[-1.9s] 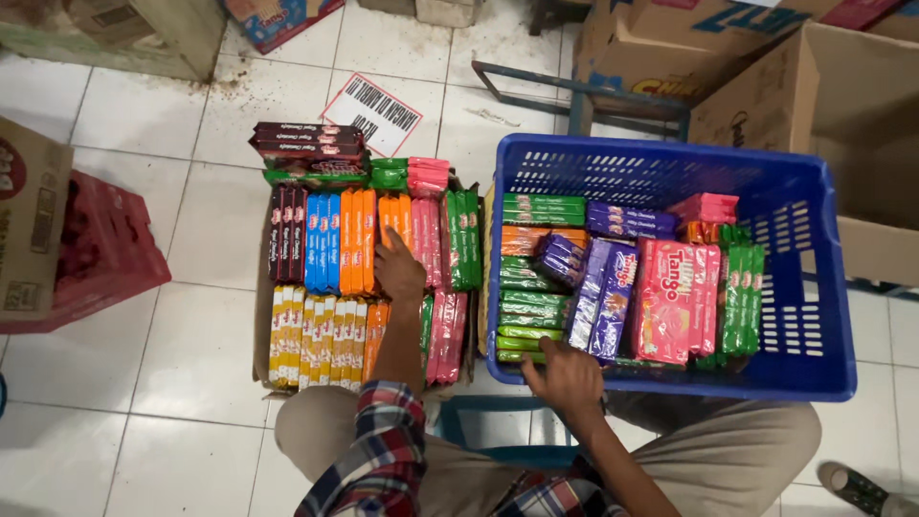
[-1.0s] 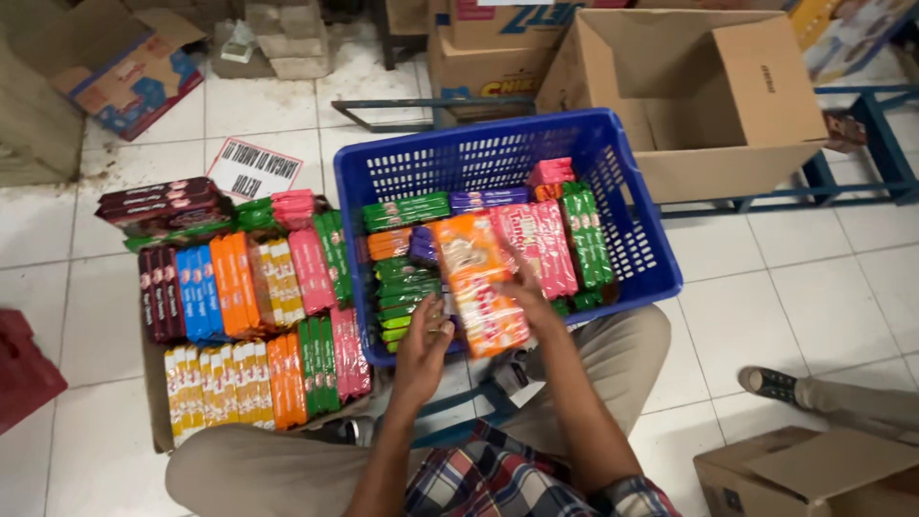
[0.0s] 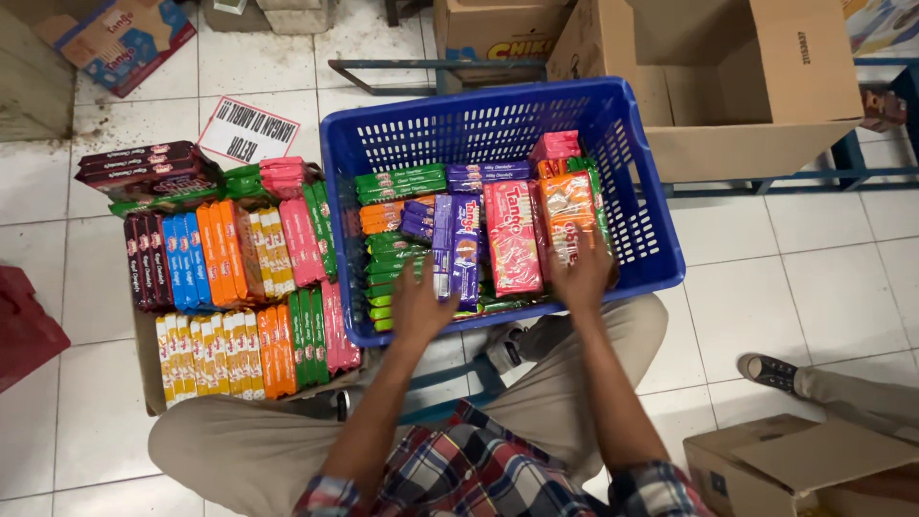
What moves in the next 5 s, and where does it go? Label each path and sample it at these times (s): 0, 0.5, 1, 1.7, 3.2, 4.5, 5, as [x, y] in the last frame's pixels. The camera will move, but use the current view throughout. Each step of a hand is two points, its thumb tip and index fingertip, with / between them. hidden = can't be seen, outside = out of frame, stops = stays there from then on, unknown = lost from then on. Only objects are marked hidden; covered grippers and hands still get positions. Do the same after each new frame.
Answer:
purple wafer pack bundle: [455, 251] [455, 243] [448, 278] [428, 284] [427, 280] [430, 188] [411, 190]
purple wafer pack bundle: [418, 221] [418, 221] [418, 221] [418, 221] [405, 235] stops
left hand: [458, 296]/[429, 253] [463, 276]/[447, 220] [439, 300]/[442, 258] [385, 277]/[371, 266] [401, 281]/[380, 260] [378, 268]/[365, 244] [380, 267]/[368, 245]
right hand: [551, 249]/[574, 222] [538, 258]/[550, 252] [535, 258]/[551, 242] [501, 262]/[512, 218] [441, 236]/[435, 212] [418, 169]/[435, 159] [419, 203]/[406, 169]

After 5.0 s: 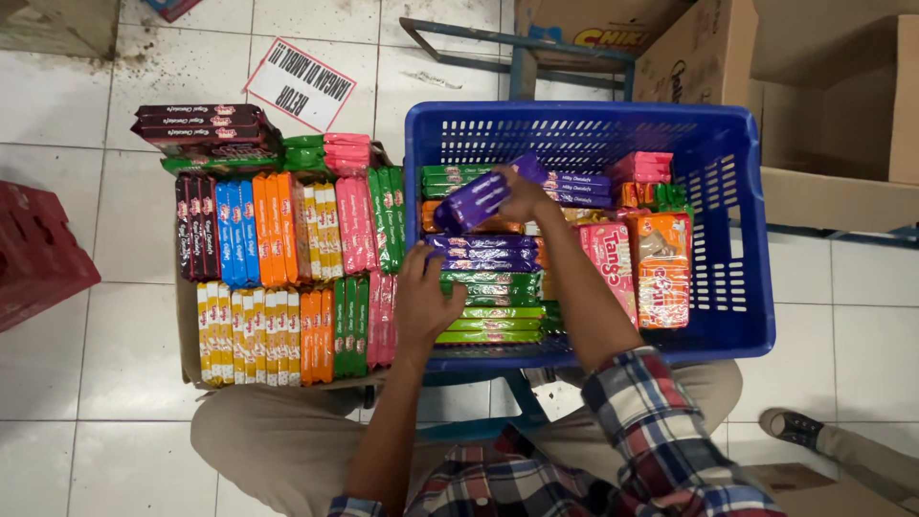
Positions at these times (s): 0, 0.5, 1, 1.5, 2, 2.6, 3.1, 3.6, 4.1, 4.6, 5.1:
orange wafer pack bundle: [662, 270] [662, 270] [662, 270] [662, 270] [662, 270] [662, 270] [662, 270] [662, 270] [662, 270] [654, 262] [605, 264]
purple wafer pack bundle: [488, 194] [474, 200] [469, 216] [476, 211] stops
pink wafer pack bundle: [610, 273] [610, 273] [610, 273] [610, 273] [602, 266] [570, 264] [511, 161] [478, 180] [469, 176] stops
left hand: [454, 285]/[445, 259] [455, 284]/[445, 258] [456, 284]/[447, 258] [460, 288]/[449, 266] [466, 298]/[456, 284] [537, 309]/[493, 263] [505, 211]/[490, 154] [489, 205]/[487, 166] [494, 213]/[490, 181] [494, 319]/[490, 284] [499, 327]/[493, 302]
right hand: [499, 213]/[488, 171] [484, 218]/[474, 174] [465, 232]/[471, 201] [464, 259]/[469, 222] [576, 300]/[604, 263] [555, 298]/[611, 242] [506, 286]/[530, 228] [509, 283]/[520, 241] [510, 284]/[518, 245] [613, 263]/[670, 234] [605, 285]/[659, 239]

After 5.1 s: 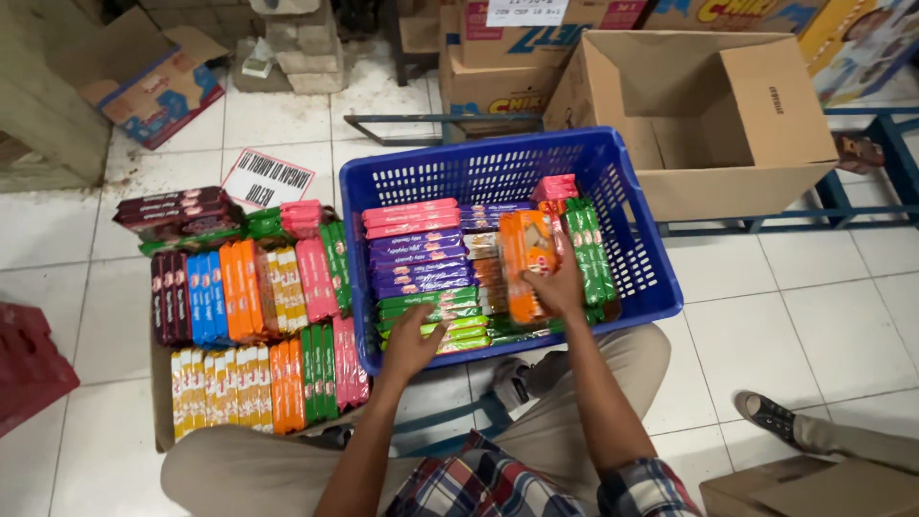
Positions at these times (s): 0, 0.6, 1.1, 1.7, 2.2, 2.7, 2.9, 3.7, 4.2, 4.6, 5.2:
orange wafer pack bundle: [528, 264] [453, 266] [477, 185] [472, 187] [408, 186] [415, 261] [414, 283] [431, 308] stops
pink wafer pack bundle: [547, 258] [547, 258] [547, 258] [547, 258] [547, 258] [547, 258] [547, 258] [547, 258] [547, 258] [547, 258] [513, 266]
yellow and white wafer pack bundle: [519, 276] [519, 276] [519, 276] [519, 276] [519, 276] [519, 276] [519, 276] [514, 259] [512, 261] [452, 235] [422, 268]
left hand: [444, 328]/[436, 308] [447, 292]/[425, 261] [379, 257]/[361, 230] [379, 252]/[358, 224] [373, 251]/[353, 219] [347, 240]/[339, 223] [351, 238]/[343, 223] [411, 321]/[393, 301] [408, 324]/[390, 299] [408, 322]/[389, 298] [437, 323]/[426, 300]
right hand: [519, 270]/[555, 227] [451, 268]/[463, 253] [478, 198]/[459, 165] [477, 201]/[454, 169] [421, 212]/[406, 174] [427, 283]/[413, 245] [423, 308]/[412, 269] [495, 290]/[522, 256] [497, 289]/[512, 244] [468, 274]/[465, 223] [501, 261]/[518, 231]

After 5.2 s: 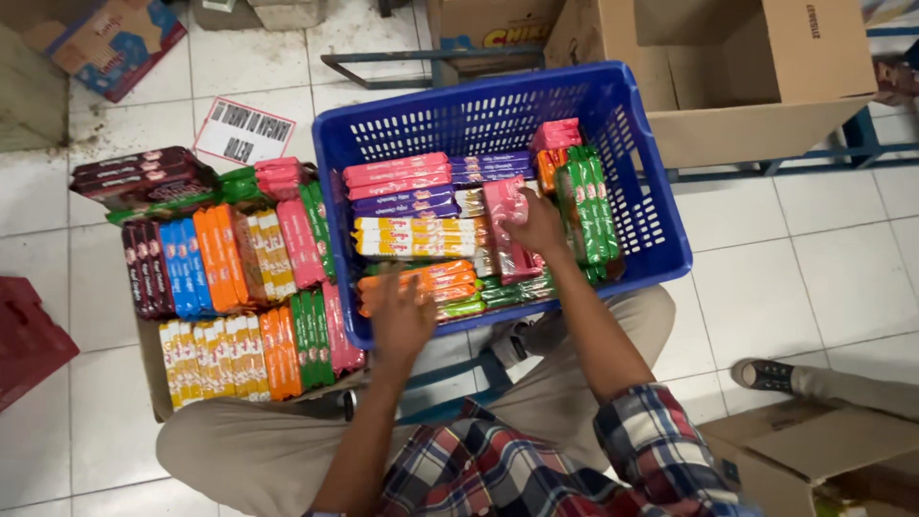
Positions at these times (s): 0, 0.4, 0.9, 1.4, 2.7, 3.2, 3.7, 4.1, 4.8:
pink wafer pack bundle: [513, 228] [510, 229] [499, 236] [494, 233] [518, 283] [521, 288] [537, 284] stops
green wafer pack bundle: [592, 208] [592, 208] [592, 208] [592, 208] [592, 208] [592, 208] [587, 196] [582, 196] [558, 220]
left hand: [431, 297]/[418, 273] [462, 308]/[450, 274] [462, 306]/[449, 268] [464, 307]/[448, 269] [465, 306]/[449, 269] [467, 304]/[452, 267] [467, 303]/[454, 268] [480, 297]/[477, 259] [550, 244]/[560, 199]
right hand: [500, 224]/[518, 190] [494, 225]/[529, 206] [482, 237]/[517, 201] [470, 239]/[506, 189] [510, 297]/[499, 263] [514, 305]/[491, 274] [574, 211]/[613, 171] [580, 223]/[605, 196] [609, 241]/[625, 227]

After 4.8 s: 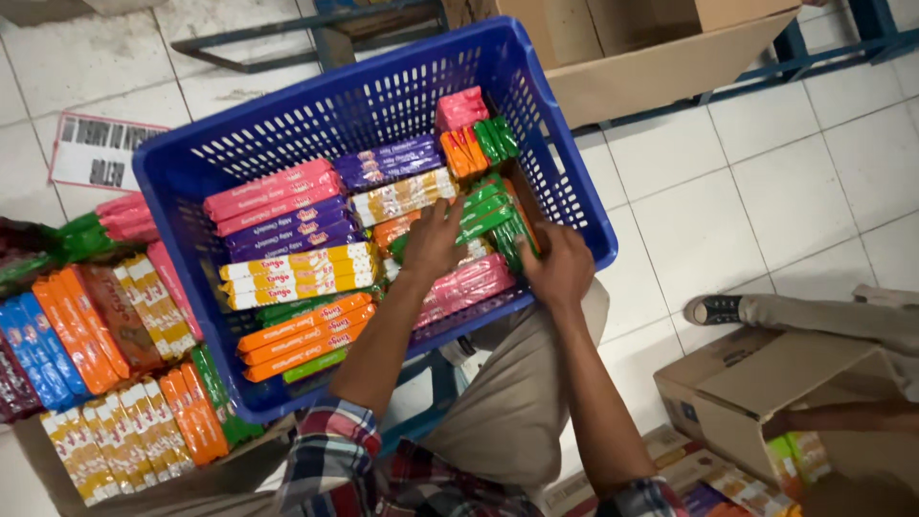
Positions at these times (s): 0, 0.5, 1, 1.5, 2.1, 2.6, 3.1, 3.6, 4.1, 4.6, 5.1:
orange wafer pack bundle: [307, 336] [307, 336] [307, 336] [307, 336] [307, 336] [307, 336] [320, 316] [374, 229] [396, 180] [390, 193] [387, 199]
yellow and white wafer pack bundle: [300, 274] [300, 274] [295, 268] [349, 225] [435, 210] [418, 225] stops
green wafer pack bundle: [467, 220] [451, 251] [437, 258] stops
left hand: [462, 250]/[463, 198] [467, 288]/[463, 248] [353, 290]/[360, 235] [350, 262]/[340, 209] [439, 241]/[429, 195] [407, 280]/[392, 233] [345, 344]/[322, 296] [358, 299]/[326, 266] [374, 346]/[355, 347] stops
right hand: [521, 243]/[536, 225] [526, 238]/[540, 235] [524, 238]/[537, 237] [523, 241]/[538, 238] [531, 240]/[544, 239] [529, 239]/[541, 239] [507, 254]/[522, 235] [395, 272]/[393, 210] [401, 204]/[393, 154] [365, 230]/[360, 184] [345, 248]/[357, 211]

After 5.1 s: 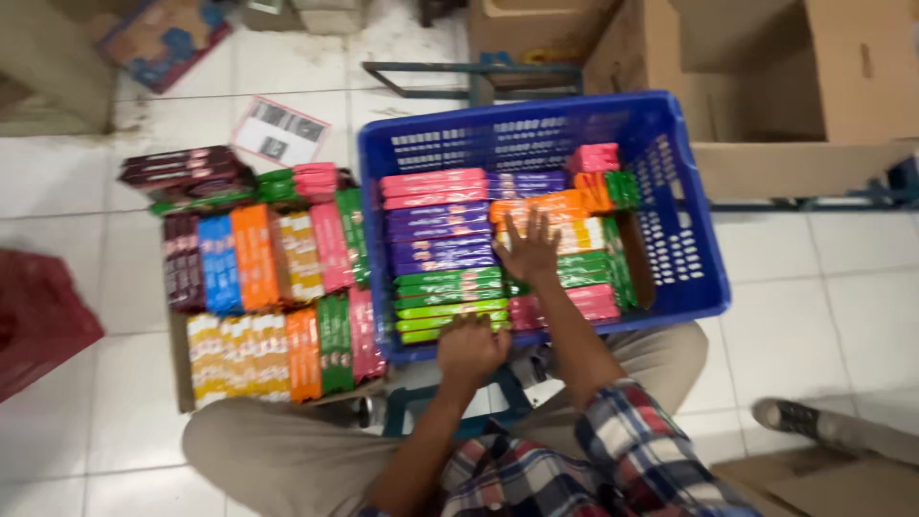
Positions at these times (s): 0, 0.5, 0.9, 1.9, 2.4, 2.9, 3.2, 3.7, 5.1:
green wafer pack bundle: [353, 236] [353, 236] [359, 236] [299, 298] [468, 275] [566, 167] [545, 180] [544, 177] [537, 177]
left hand: [504, 328]/[484, 321] [365, 323]/[360, 327] [370, 269]/[365, 242] [287, 335]/[285, 312] [418, 280]/[424, 270] [438, 290]/[415, 266] stops
right hand: [494, 243]/[508, 216] [368, 326]/[361, 289] [355, 346]/[372, 314] [383, 314]/[380, 283] [487, 281]/[478, 248] [570, 179]/[551, 149] [535, 206]/[523, 165] [533, 196]/[520, 161] [553, 157]/[571, 153]

